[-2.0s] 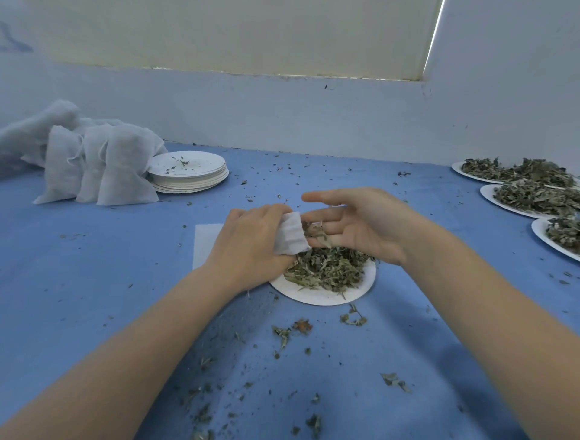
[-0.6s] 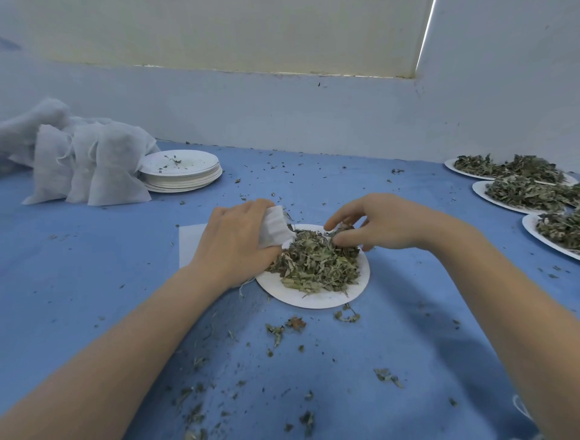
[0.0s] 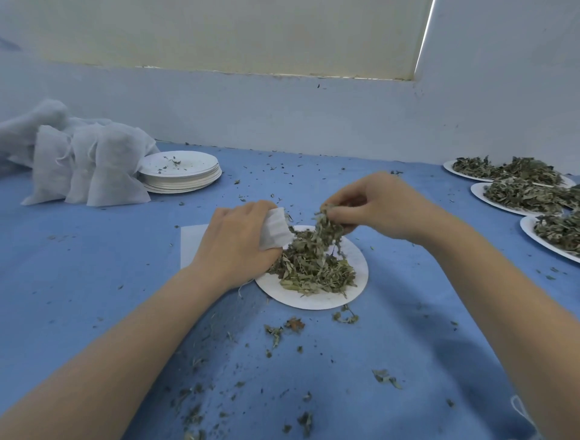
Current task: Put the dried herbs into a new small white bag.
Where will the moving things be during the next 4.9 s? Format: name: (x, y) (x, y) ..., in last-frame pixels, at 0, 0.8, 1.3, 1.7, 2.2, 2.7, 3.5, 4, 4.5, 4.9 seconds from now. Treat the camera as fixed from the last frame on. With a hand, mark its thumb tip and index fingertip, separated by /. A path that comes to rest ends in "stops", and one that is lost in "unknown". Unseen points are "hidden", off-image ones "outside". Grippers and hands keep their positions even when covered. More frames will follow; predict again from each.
small white drawstring bag: (268, 230) (267, 221) (268, 221) (273, 224) (271, 220) (272, 221) (279, 221) (287, 225) (269, 223) (267, 228)
pile of dried herbs: (319, 249) (311, 265) (311, 265) (311, 265) (311, 265) (311, 265) (311, 265) (311, 265) (311, 265) (313, 256)
left hand: (281, 238)/(276, 204) (285, 229)/(272, 199) (284, 228)/(272, 199) (295, 231)/(286, 195) (290, 227)/(276, 194) (289, 227)/(277, 193) (301, 227)/(284, 190) (301, 234)/(291, 189) (276, 232)/(272, 198) (278, 240)/(271, 202)
right hand: (325, 213)/(321, 216) (287, 213)/(283, 207) (287, 223)/(281, 200) (288, 214)/(289, 186) (288, 217)/(285, 203) (301, 223)/(270, 208) (293, 216)/(284, 200) (294, 220)/(277, 215) (292, 238)/(294, 224) (319, 222)/(313, 227)

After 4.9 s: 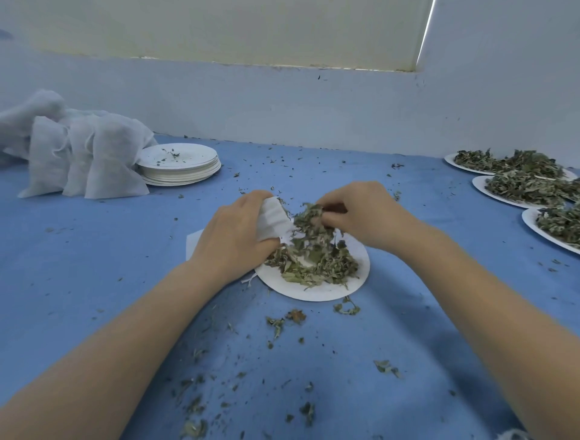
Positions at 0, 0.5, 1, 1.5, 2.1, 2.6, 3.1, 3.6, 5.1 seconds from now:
small white drawstring bag: (267, 220) (274, 226) (267, 218) (275, 220) (276, 219) (287, 232) (283, 226) (270, 221) (268, 211)
pile of dried herbs: (314, 247) (314, 251) (315, 262) stops
left hand: (279, 232)/(272, 194) (284, 234)/(280, 196) (283, 224)/(272, 188) (294, 227)/(283, 188) (293, 224)/(276, 186) (299, 232)/(287, 207) (296, 238)/(284, 203) (283, 232)/(276, 195) (280, 223)/(272, 187)
right hand: (320, 214)/(315, 219) (292, 217)/(283, 206) (286, 207)/(272, 203) (291, 205)/(288, 193) (285, 210)/(283, 204) (282, 221)/(276, 217) (290, 222)/(280, 215) (335, 278)/(315, 235) (294, 212)/(294, 189)

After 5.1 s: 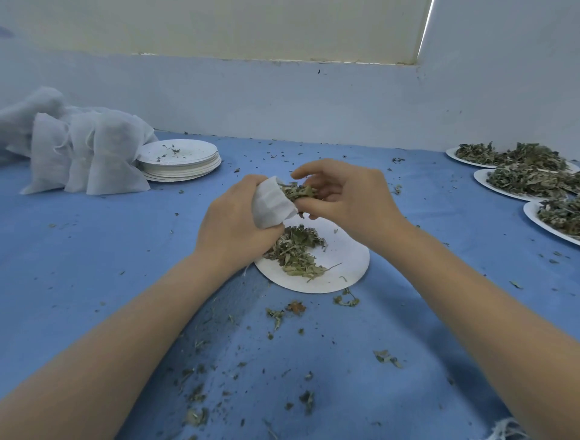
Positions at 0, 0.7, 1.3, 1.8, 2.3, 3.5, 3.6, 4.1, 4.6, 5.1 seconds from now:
small white drawstring bag: (267, 205) (280, 212) (282, 211) (262, 213) (267, 214) (281, 224) (281, 222) (281, 217) (264, 202) (252, 200)
pile of dried herbs: (297, 249) (297, 249) (297, 249) (297, 254) (306, 258) (306, 258) (306, 258) (306, 258) (306, 258) (293, 245)
left hand: (280, 216)/(271, 181) (296, 218)/(280, 183) (282, 229)/(277, 191) (264, 226)/(254, 195) (266, 227)/(259, 200) (302, 234)/(286, 194) (308, 233)/(286, 191) (301, 225)/(284, 216) (266, 211)/(267, 180) (256, 210)/(242, 190)
right hand: (294, 205)/(293, 182) (296, 201)/(285, 192) (297, 211)/(287, 198) (284, 242)/(285, 235) (289, 210)/(282, 206) (279, 211)/(277, 201) (282, 207)/(278, 199) (290, 213)/(281, 204) (279, 202)/(266, 192) (265, 250)/(267, 241)

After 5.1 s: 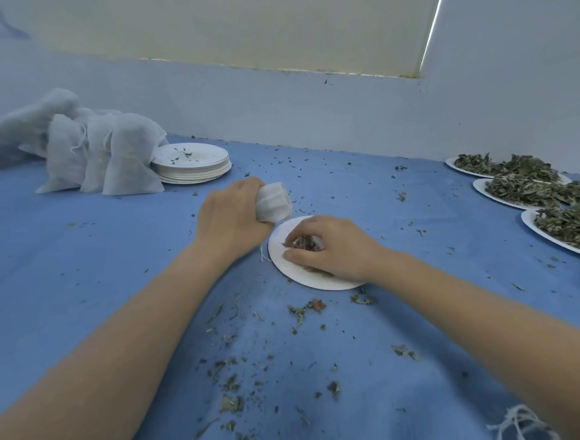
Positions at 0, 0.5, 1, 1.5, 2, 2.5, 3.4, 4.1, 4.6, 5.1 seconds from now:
small white drawstring bag: (269, 203) (272, 210) (275, 215) (276, 217) (279, 219) (294, 219) (298, 220) (281, 213) stops
pile of dried herbs: (308, 247) (340, 259) (329, 256) (320, 262) (334, 223) (323, 211) hidden hidden hidden hidden
left hand: (273, 213)/(260, 193) (270, 218)/(265, 198) (272, 226)/(267, 202) (277, 227)/(268, 203) (273, 225)/(271, 201) (296, 226)/(289, 196) (313, 223)/(301, 199) (289, 216)/(278, 196) (295, 224)/(278, 211) (299, 235)/(290, 205)
right hand: (283, 251)/(283, 242) (308, 252)/(304, 255) (341, 270)/(303, 241) (325, 266)/(308, 255) (337, 220)/(328, 222) (320, 212)/(314, 221) (297, 217)/(295, 228) (313, 246)/(306, 253) (289, 207)/(276, 204) (307, 192)/(295, 188)

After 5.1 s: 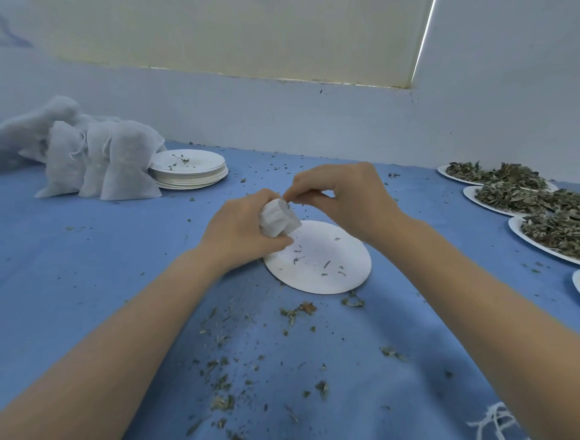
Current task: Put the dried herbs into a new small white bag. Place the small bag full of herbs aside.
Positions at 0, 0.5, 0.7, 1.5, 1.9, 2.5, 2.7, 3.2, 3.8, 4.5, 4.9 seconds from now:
small white drawstring bag: (274, 219) (272, 219) (273, 216) (210, 195) (127, 165) (130, 158) (129, 151) (125, 165) stops
white paper plate: (317, 257) (317, 257) (317, 257) (287, 227) (210, 164) (192, 162) stops
paper plate of dried herbs: (576, 281) (576, 281) (576, 281) (576, 281) (576, 281) (576, 281) (576, 281) (576, 281) (576, 281) outside (562, 254)
left hand: (292, 240)/(283, 211) (302, 239)/(290, 203) (298, 239)/(287, 199) (229, 214)/(203, 191) (152, 163)/(125, 168) (137, 164)/(96, 147) (145, 164)/(85, 135) (238, 219)/(215, 180) (571, 291)/(543, 265) outside (554, 258)/(549, 255)
right hand: (299, 198)/(288, 195) (279, 214)/(268, 197) (283, 214)/(273, 195) (268, 268)/(317, 186) (188, 186)/(240, 141) (160, 167)/(215, 146) (156, 161)/(204, 141) (234, 213)/(269, 180) outside outside (572, 247)/outside

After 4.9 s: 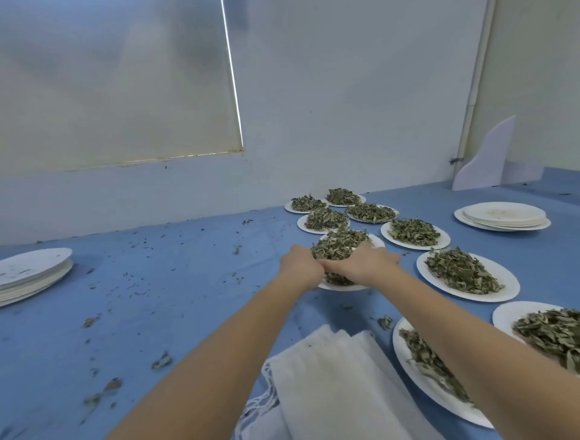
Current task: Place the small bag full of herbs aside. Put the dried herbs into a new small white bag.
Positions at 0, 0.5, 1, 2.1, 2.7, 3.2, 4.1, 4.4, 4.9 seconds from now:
paper plate of dried herbs: (346, 256) (162, 292) (112, 322) (71, 359) stops
small white drawstring bag: (331, 390) (331, 390) (331, 390) (343, 421) (242, 379) (136, 358) (111, 289) (75, 305) (23, 332)
left hand: (308, 270)/(308, 268) (118, 315)/(107, 303) (66, 347)/(54, 334) (286, 372)/(268, 323) (213, 279)/(231, 280) (135, 244)/(154, 245) (119, 285)/(145, 241) (101, 315)/(102, 275) (41, 331)/(38, 301)
right hand: (311, 260)/(364, 246) (125, 311)/(190, 268) (78, 345)/(150, 293) (304, 348)/(299, 335) (233, 286)/(236, 269) (141, 256)/(156, 269) (123, 264)/(100, 279) (75, 268)/(39, 293) (91, 319)/(106, 288)

